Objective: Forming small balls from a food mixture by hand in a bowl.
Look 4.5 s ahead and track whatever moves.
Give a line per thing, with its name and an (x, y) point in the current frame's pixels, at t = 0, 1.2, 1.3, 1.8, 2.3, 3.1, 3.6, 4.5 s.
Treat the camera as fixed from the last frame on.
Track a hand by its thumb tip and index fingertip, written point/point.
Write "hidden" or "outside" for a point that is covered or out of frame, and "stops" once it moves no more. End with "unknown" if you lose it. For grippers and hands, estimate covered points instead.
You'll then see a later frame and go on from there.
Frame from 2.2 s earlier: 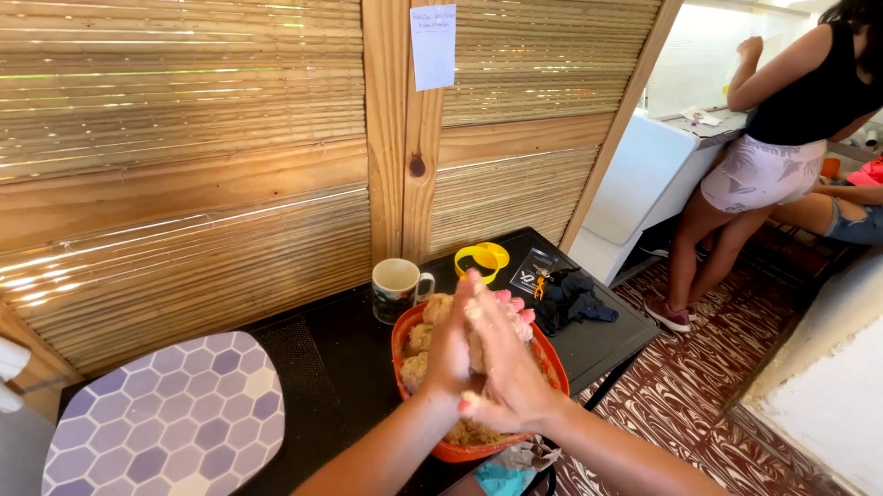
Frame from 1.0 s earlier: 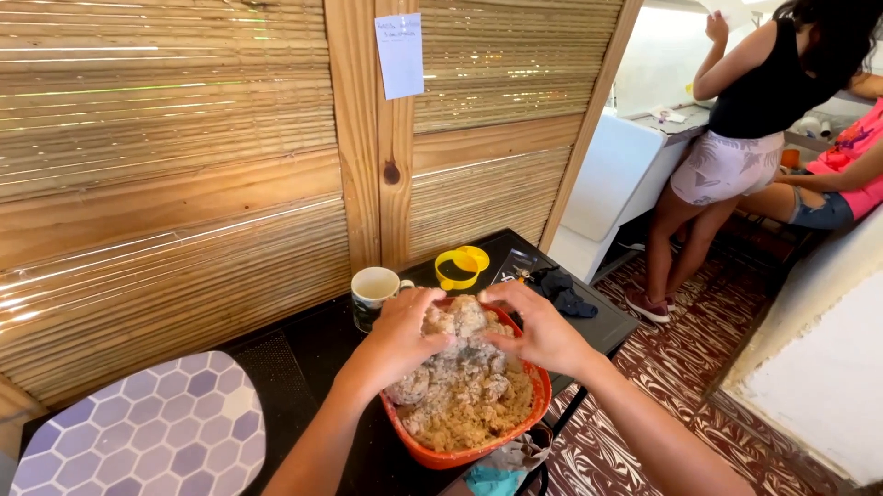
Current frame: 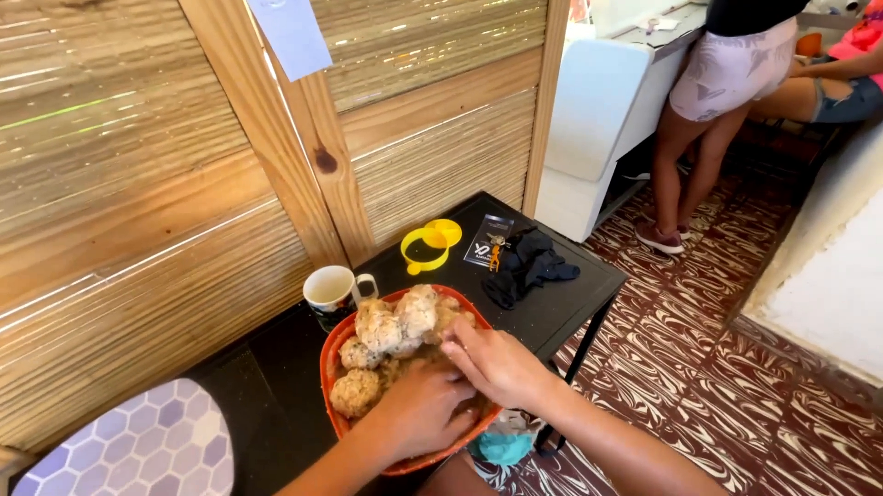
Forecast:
orange plastic bowl: (410, 379) (414, 374) (413, 372) (415, 372) (416, 370) (413, 365) (415, 359) (414, 367)
lump of beige food mixture: hidden hidden hidden hidden hidden (417, 380) (427, 370) (458, 388)
left hand: (477, 412)/(479, 398) (471, 418)/(457, 403) (463, 418)/(446, 412) (423, 404)/(455, 380) (481, 398)/(455, 407) (410, 417)/(420, 399) (452, 422)/(435, 385) (455, 413)/(468, 393)
right hand: (447, 346)/(452, 347) (505, 382)/(497, 385) (503, 381)/(497, 385) (514, 374)/(494, 381) (522, 376)/(507, 381) (505, 374)/(494, 384) stops

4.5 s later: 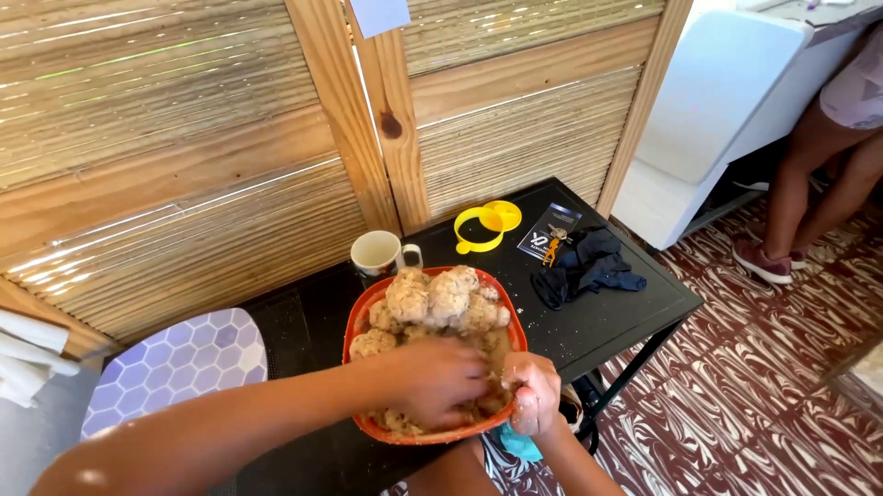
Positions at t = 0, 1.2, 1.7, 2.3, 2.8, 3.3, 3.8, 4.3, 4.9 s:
orange plastic bowl: (433, 355) (423, 361) (420, 364) (427, 355) (430, 352) (425, 361) (422, 364) (424, 362) (417, 370)
lump of beige food mixture: (476, 386) (446, 392) (429, 377) (449, 409) (468, 390) (458, 391) (470, 388) (475, 384) (437, 361)
left hand: (466, 410)/(486, 394) (440, 412)/(444, 391) (410, 398)/(446, 377) (465, 418)/(455, 406) (493, 400)/(451, 396) (466, 384)/(455, 395) (482, 373)/(462, 397) (499, 365)/(493, 380) (432, 318)/(463, 340)
right hand: (523, 388)/(507, 390) (506, 388)/(495, 390) (507, 390)/(494, 393) (522, 390)/(500, 390) (523, 390)/(504, 389) (516, 393)/(501, 393) (514, 395)/(499, 396) (524, 392)/(503, 391) (475, 383)/(471, 367)

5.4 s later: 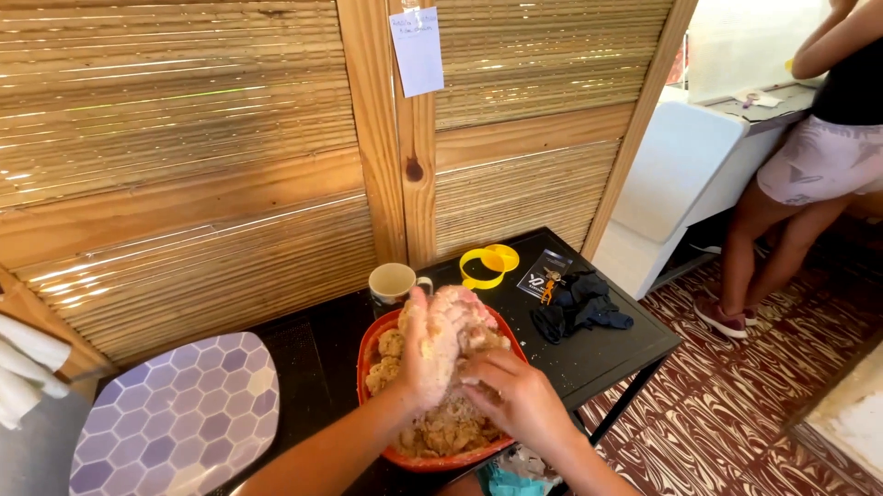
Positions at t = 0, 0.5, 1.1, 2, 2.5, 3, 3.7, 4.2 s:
lump of beige food mixture: (448, 347) (435, 353) (436, 357) (435, 361) (437, 365) (395, 341) (399, 374) (407, 376)
left hand: (416, 293)/(489, 309) (405, 302)/(472, 308) (436, 310)/(486, 328) (447, 333)/(458, 317) (443, 336)/(451, 366) (412, 352)/(407, 332) (382, 393)/(393, 348) (399, 402)/(406, 345)
right hand: (463, 388)/(462, 384) (459, 382)/(448, 367) (430, 379)/(431, 353) (455, 406)/(431, 404) (421, 443)/(420, 433) (471, 420)/(470, 400) (425, 450)/(420, 434) (442, 427)/(435, 414)

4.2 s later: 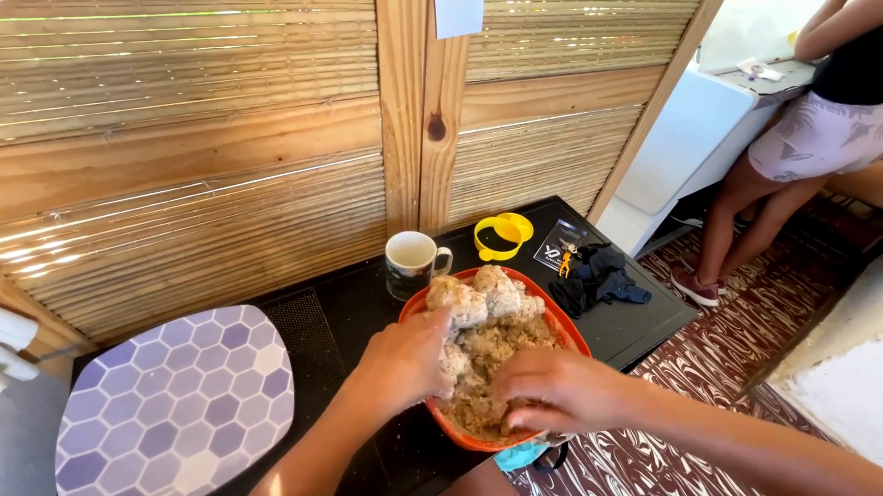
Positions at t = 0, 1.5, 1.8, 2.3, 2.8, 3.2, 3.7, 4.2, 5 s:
lump of beige food mixture: (450, 361) (434, 362) (438, 358) (440, 352) (445, 363) (443, 364) (476, 351) (519, 338) (516, 346)
left hand: (444, 390)/(445, 327) (434, 389)/(437, 318) (436, 387)/(441, 327) (442, 381)/(448, 309) (443, 385)/(446, 316) (441, 391)/(451, 316) (484, 364)/(483, 338) (540, 334)/(537, 334) (513, 324)/(534, 335)
right hand: (507, 423)/(490, 405) (480, 459)/(487, 431) (488, 426)/(514, 420) (543, 380)/(525, 349) (551, 373)/(536, 355) (572, 354)/(530, 359) (556, 357)/(536, 335) (563, 357)/(547, 343) (546, 395)/(531, 375)

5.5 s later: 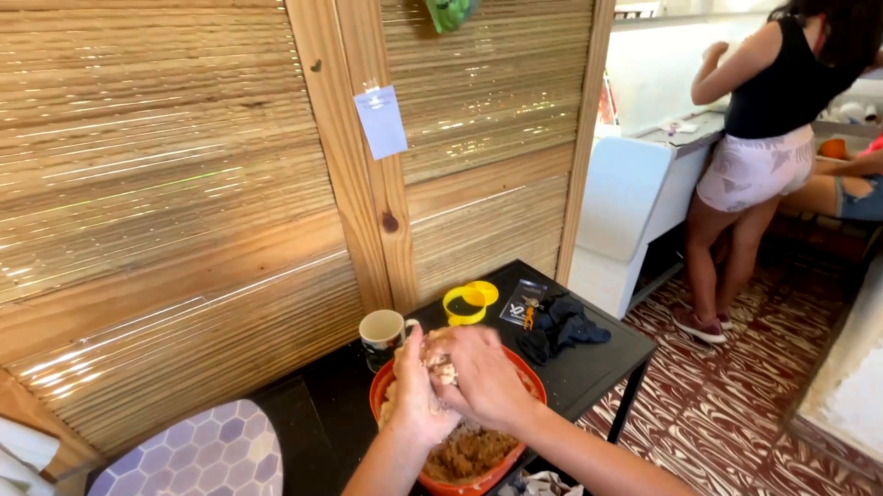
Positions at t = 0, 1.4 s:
left hand: (426, 326)/(471, 340) (463, 335)/(465, 350)
right hand: (439, 370)/(437, 360) (488, 368)/(486, 367)

